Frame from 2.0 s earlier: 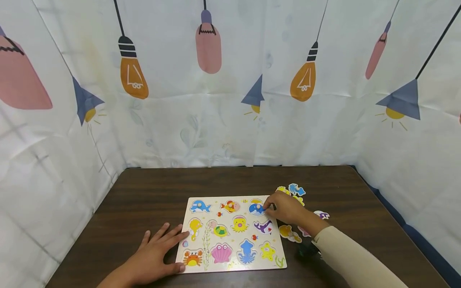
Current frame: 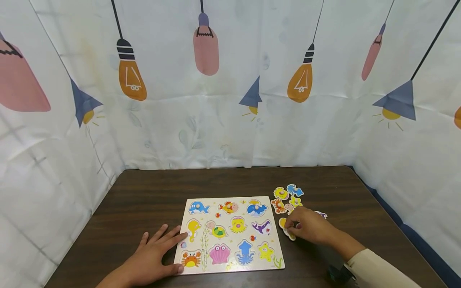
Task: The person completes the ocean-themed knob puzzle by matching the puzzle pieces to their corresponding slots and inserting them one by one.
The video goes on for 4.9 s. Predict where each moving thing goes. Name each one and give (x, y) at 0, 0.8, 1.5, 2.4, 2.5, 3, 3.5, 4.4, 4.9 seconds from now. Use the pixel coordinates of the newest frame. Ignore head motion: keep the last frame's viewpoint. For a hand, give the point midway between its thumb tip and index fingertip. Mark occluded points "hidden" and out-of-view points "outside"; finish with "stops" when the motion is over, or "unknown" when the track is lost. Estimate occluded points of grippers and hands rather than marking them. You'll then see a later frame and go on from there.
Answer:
yellow seahorse puzzle piece: (287, 229) (271, 219) (260, 217) (247, 218) (245, 219) (237, 219) (231, 219) (221, 222) (213, 225)
right hand: (281, 233) (264, 224) (252, 221) (238, 222) (237, 222) (229, 222) (223, 223) (211, 225) (203, 227)

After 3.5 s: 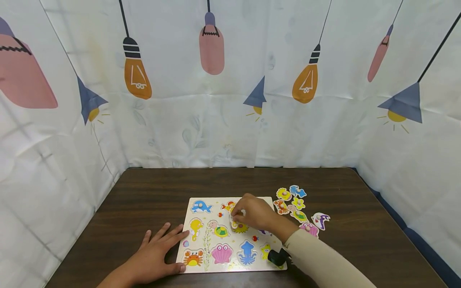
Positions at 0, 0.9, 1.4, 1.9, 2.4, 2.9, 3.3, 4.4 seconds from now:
yellow seahorse puzzle piece: (233, 219) (223, 222) (216, 224) (210, 226) (204, 229) (196, 230) stops
right hand: (225, 222) (213, 224) (206, 226) (200, 228) (194, 230) (188, 232) (183, 233) (202, 230)

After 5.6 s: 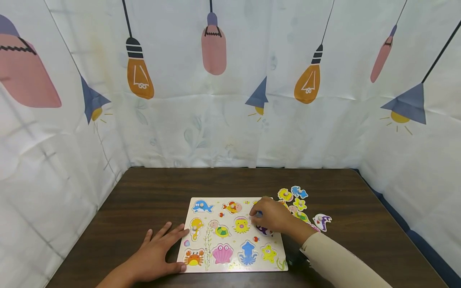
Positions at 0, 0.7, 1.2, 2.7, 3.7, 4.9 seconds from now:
green turtle puzzle piece: (301, 215) (301, 215) (301, 215) (285, 215) (261, 221) (237, 226)
right hand: (244, 223) (269, 217) (286, 216) (279, 219) (255, 225) (232, 230)

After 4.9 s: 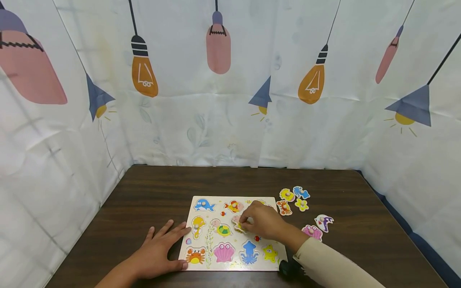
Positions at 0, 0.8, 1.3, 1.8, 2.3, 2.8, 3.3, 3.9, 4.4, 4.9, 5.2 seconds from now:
green turtle puzzle piece: (239, 225) (227, 227) (221, 228) stops
right hand: (234, 229) (221, 231) (215, 233) (212, 233) (214, 233) (224, 230) (237, 228) (252, 222) (264, 210) (275, 201) (280, 196)

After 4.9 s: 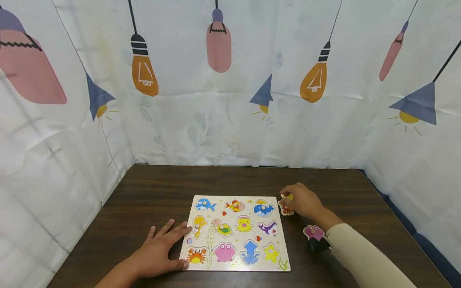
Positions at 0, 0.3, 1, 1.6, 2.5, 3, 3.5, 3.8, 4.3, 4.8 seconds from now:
yellow octopus puzzle piece: (287, 196) (287, 196) (287, 193) (284, 192) (270, 202) (260, 209) (253, 217) (247, 221) (243, 223) (243, 223)
right hand: (276, 200) (281, 196) (282, 195) (280, 194) (264, 206) (253, 215) (245, 221) (240, 224) (236, 228) (235, 228)

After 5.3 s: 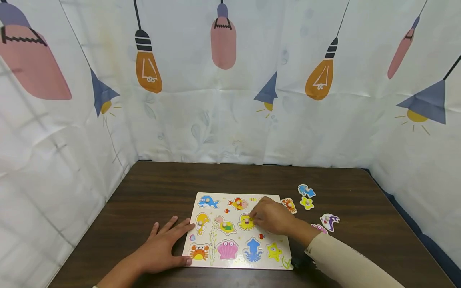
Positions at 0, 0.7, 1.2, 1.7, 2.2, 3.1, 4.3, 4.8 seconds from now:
purple dolphin puzzle piece: (330, 221) (330, 221) (330, 221) (330, 221) (328, 220) (323, 214) (297, 219) (286, 220)
right hand: (245, 224) (269, 217) (291, 214) (311, 217) (321, 221) (319, 221) (295, 225) (285, 226)

